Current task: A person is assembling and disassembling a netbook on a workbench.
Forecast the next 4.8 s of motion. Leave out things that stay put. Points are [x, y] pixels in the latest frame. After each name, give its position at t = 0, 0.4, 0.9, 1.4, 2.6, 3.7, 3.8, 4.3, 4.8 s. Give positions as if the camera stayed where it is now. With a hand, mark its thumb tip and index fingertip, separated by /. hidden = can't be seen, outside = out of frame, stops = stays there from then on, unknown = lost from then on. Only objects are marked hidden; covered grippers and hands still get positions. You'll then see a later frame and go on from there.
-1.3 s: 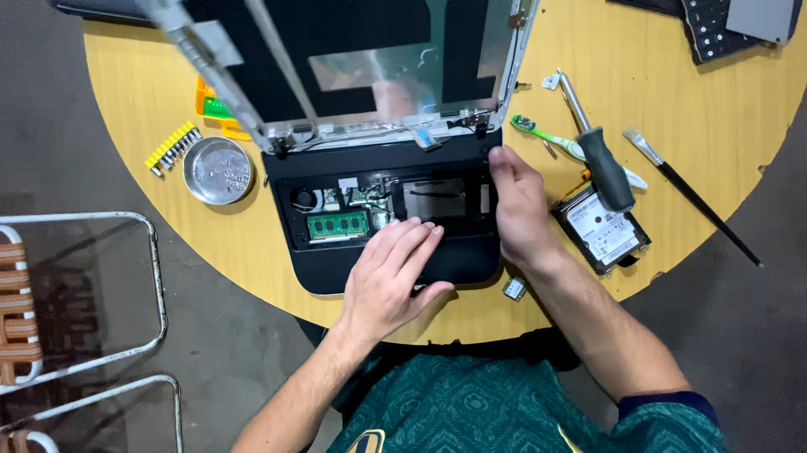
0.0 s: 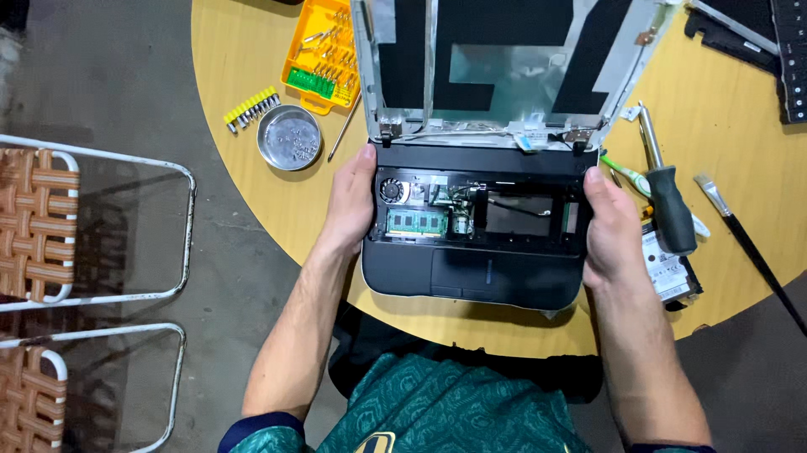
partly disassembled netbook: [483, 154] [485, 146] [489, 142] [484, 136] [469, 109] [567, 192] [542, 197] [437, 221] [465, 191]
left hand: [375, 149]/[405, 156] [374, 171]/[397, 188] [364, 195]/[383, 212] [365, 210]/[387, 224] [363, 231]/[377, 216] [624, 219]/[648, 186] [610, 220]/[618, 189] [436, 229]/[417, 204] [429, 186]/[494, 72]
right hand: [588, 168]/[561, 172] [593, 161]/[568, 163] [609, 163]/[578, 166] [592, 166]/[569, 173] [596, 169]/[571, 199] [696, 263]/[703, 212] [669, 268]/[680, 222] [604, 272]/[605, 222] [650, 192]/[647, 232]

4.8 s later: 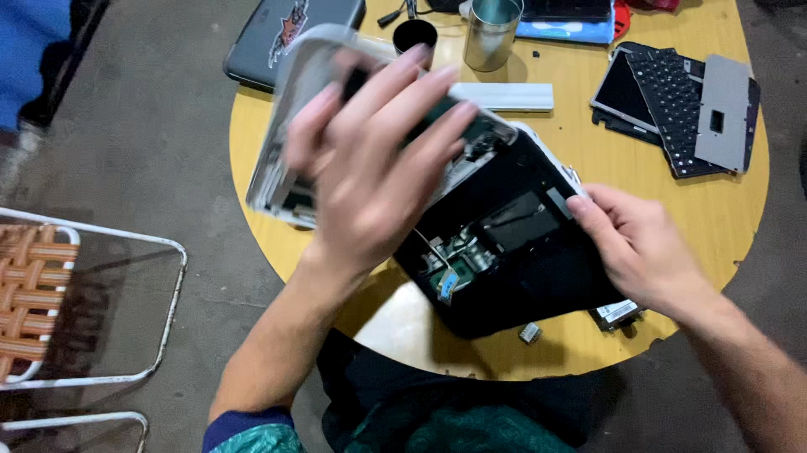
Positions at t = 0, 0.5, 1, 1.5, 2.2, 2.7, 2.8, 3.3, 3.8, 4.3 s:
partly disassembled netbook: [454, 195] [464, 202] [470, 232] [466, 228] [455, 211] stops
left hand: [443, 147]/[468, 103] [365, 227]/[391, 221] [393, 236]/[390, 228] [416, 223]/[403, 227] [408, 211]/[382, 202] [409, 237]/[402, 211] [424, 240]/[423, 214] [423, 240]/[433, 211] [421, 249]/[431, 216] [378, 302]/[365, 272]
right hand: [575, 202]/[581, 233] [561, 246]/[539, 249] [521, 240]/[544, 240] [488, 230]/[514, 217] [495, 214]/[540, 198] [463, 234]/[464, 213] stops

